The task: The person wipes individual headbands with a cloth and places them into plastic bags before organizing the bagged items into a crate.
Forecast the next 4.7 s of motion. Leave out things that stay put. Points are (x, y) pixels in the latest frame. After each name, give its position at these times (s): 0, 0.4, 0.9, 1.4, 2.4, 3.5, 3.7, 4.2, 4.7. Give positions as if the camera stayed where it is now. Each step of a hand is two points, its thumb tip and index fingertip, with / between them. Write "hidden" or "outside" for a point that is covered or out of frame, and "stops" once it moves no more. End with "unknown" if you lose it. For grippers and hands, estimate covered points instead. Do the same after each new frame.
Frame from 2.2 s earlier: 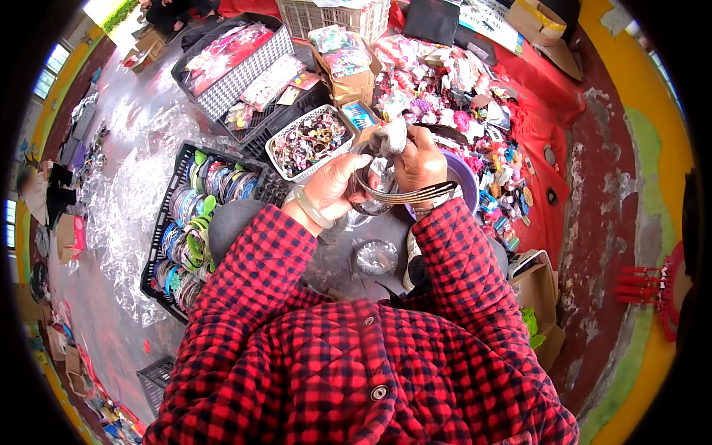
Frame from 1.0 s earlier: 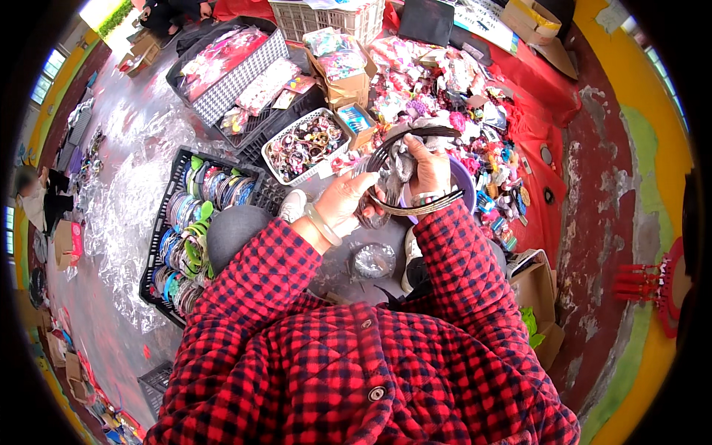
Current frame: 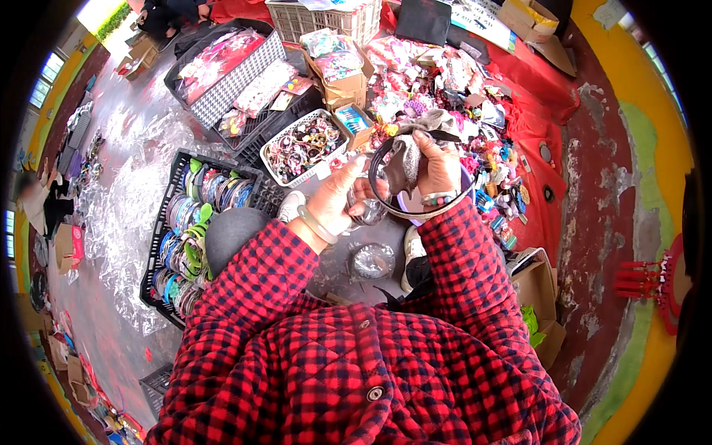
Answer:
grey wiping cloth: (409, 154) (404, 163) (453, 140) (411, 155) (352, 172) hidden hidden (415, 159) (401, 167)
bunch of dark brown headbands: (409, 178) (397, 185) (385, 175) (345, 136) (358, 140) (366, 142) (356, 138) (243, 124) (182, 268)
bunch of thin blue-grey headbands: hidden hidden hidden (306, 136) (312, 127) (321, 124) (324, 126) (180, 150) hidden
left hand: (361, 160)/(375, 162) (365, 166)/(376, 169) (345, 158)/(354, 158) (339, 150)/(334, 144) (339, 148)/(337, 145) (351, 149)/(344, 141) (348, 157)/(345, 147) (195, 142)/(203, 140) (163, 281)/(167, 288)
right hand: (418, 135)/(421, 119) (415, 135)/(417, 124) (469, 125)/(468, 117) (436, 127)/(412, 122) (363, 188)/(365, 182) (364, 187)/(353, 172) (379, 175)/(370, 166) (422, 160)/(413, 150) (415, 170)/(403, 157)

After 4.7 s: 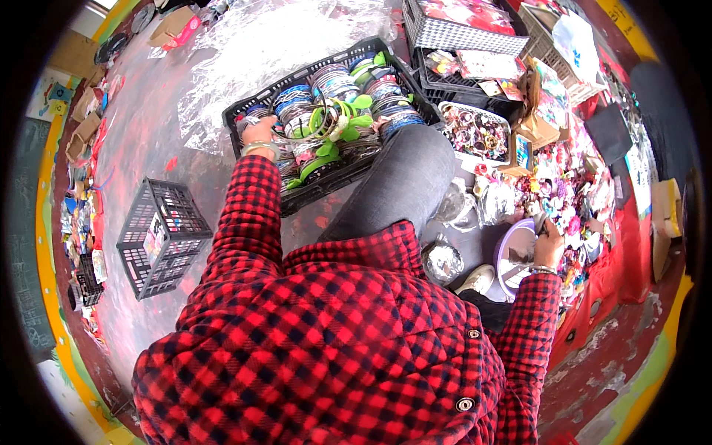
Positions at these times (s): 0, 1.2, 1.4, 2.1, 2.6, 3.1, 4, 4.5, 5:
grey wiping cloth: (541, 224) (563, 226) (572, 231) (539, 243) (549, 247) (575, 234) (553, 242) (579, 241) (563, 239)
bunch of dark brown headbands: (303, 122) (347, 122) (362, 123) stops
bunch of thin blue-grey headbands: hidden (474, 85) (565, 158) (554, 206) (544, 213) (548, 191) (545, 207) (545, 196) (554, 212)
left hand: (274, 117)/(271, 125) (460, 99)/(476, 100) (550, 180)/(557, 177) (520, 222)/(528, 225) (510, 231)/(518, 229) (523, 210)/(524, 205) (510, 228)/(518, 227) (514, 217)/(525, 217) (520, 232)/(527, 231)
right hand: (547, 235)/(547, 218) (581, 233)/(571, 216) (587, 247)/(584, 213) (553, 222)/(553, 207) (567, 222)/(562, 213) (598, 235)/(592, 213) (569, 224)/(567, 210) (598, 237)/(593, 224) (583, 224)/(580, 211)

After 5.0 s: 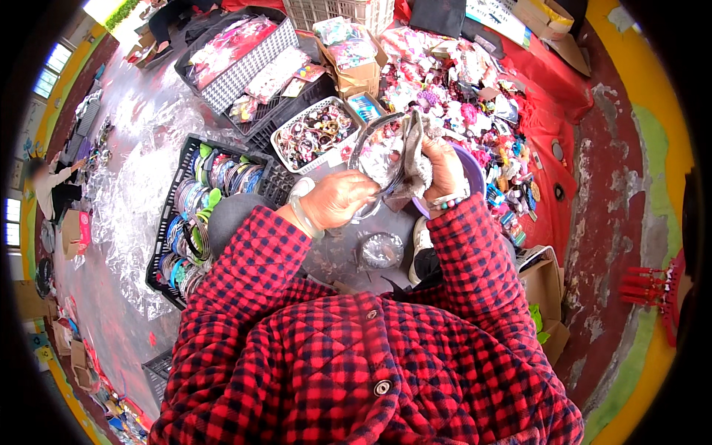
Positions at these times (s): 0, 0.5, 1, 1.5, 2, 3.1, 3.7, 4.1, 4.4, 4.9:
grey wiping cloth: (414, 165) (444, 130) (403, 162) (396, 150) (364, 166) (360, 173) (361, 173) (355, 182) (361, 174) (357, 187)
bunch of thin blue-grey headbands: (382, 154) (359, 130) (371, 142) (375, 132) (346, 137) (342, 134) (347, 139) (336, 150) (344, 144) (337, 149)
left hand: (369, 200)/(375, 193) (356, 183)/(357, 170) (372, 194)/(375, 184) (373, 172)/(380, 158) (344, 129)/(359, 132) (334, 133)/(349, 144) (340, 136)/(356, 148) (327, 129)/(342, 141) (337, 130)/(356, 142) (329, 131)/(344, 138)
right hand: (420, 132)/(408, 123) (453, 116)/(439, 106) (396, 143)/(388, 135) (391, 142)/(383, 133) (356, 180)/(355, 173) (352, 187)/(355, 184) (356, 183)/(359, 179) (350, 193)/(347, 186) (355, 188)/(354, 183) (349, 201)/(351, 199)

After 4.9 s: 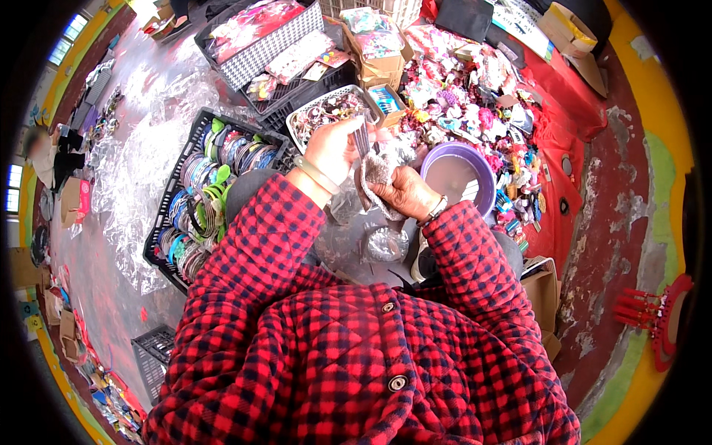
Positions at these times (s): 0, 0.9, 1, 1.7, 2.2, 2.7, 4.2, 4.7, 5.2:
grey wiping cloth: (377, 176) (384, 168) (382, 170) (404, 181) (403, 155) (390, 164) (427, 150) (417, 147) (399, 152)
bunch of thin blue-grey headbands: (362, 136) (364, 136) (361, 136) (323, 115) (350, 129) (369, 135) (343, 105) (356, 114) (366, 113)
left hand: (356, 116)/(371, 125) (355, 113)/(371, 122) (350, 111)/(365, 119) (289, 87)/(304, 89) (320, 94)/(335, 98) (364, 112)/(378, 120) (315, 87)/(331, 95) (338, 97)/(356, 111) (380, 124)/(387, 130)
right hand: (368, 189)/(369, 187) (376, 176)/(367, 177) (374, 179)/(366, 181) (399, 183)/(398, 188) (402, 159)/(393, 153) (382, 161)/(372, 155) (433, 148)/(423, 136) (454, 131)/(434, 137) (405, 157)/(390, 157)

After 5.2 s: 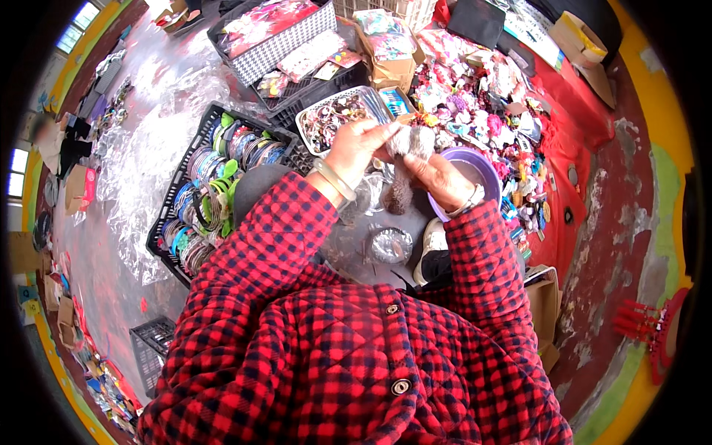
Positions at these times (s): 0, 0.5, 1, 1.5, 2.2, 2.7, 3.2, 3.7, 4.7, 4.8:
grey wiping cloth: (408, 154) (411, 154) (402, 165) (403, 177) (409, 192) (445, 202) (491, 182) (506, 189) (514, 201) (511, 200)
bunch of thin blue-grey headbands: (377, 113) (386, 114) (389, 127) (374, 128) (177, 201) (196, 216) hidden hidden hidden hidden
left hand: (391, 125)/(397, 131) (384, 121)/(400, 126) (378, 132)/(393, 133) (356, 119)/(371, 122) (186, 211)/(183, 205) (203, 232)/(198, 225) (268, 96)/(275, 88) (365, 203)/(370, 202) (383, 243)/(382, 239) (388, 233)/(384, 225)
right hand: (414, 159)/(399, 159) (402, 164)/(402, 156) (392, 176)/(388, 169) (393, 183)/(389, 173) (405, 196)/(403, 187) (446, 203)/(437, 194) (503, 189)/(496, 160) (524, 193)/(524, 169) (535, 207)/(534, 186) (532, 201)/(532, 181)

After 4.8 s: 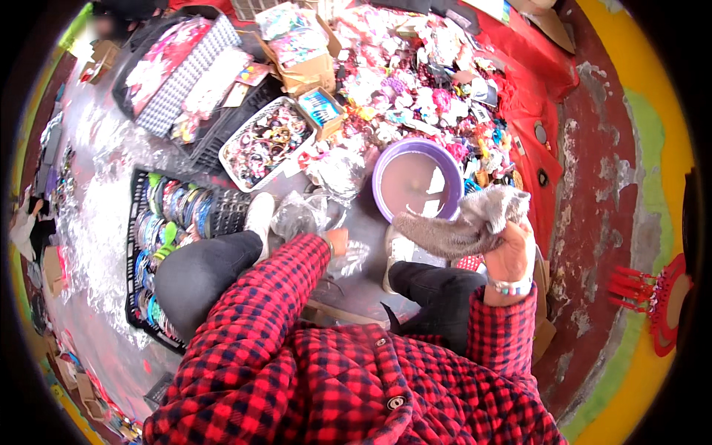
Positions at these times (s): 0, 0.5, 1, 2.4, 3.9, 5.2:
grey wiping cloth: (469, 222) (377, 249) (339, 301) (351, 286) (364, 311) (361, 316)
clear plastic bag of headbands: (347, 257) (250, 204) (241, 280) (292, 289) (308, 346) (280, 326)
left hand: (348, 250)/(341, 242) (231, 224)/(231, 186) (221, 304)/(205, 246) (257, 264)/(256, 250) (256, 307)/(265, 302) (242, 303)/(252, 271)
right hand: (498, 221)/(496, 192) (382, 213)/(367, 190) (313, 263)/(300, 235) (332, 237)/(325, 207) (324, 288)/(308, 264) (326, 271)/(314, 239)

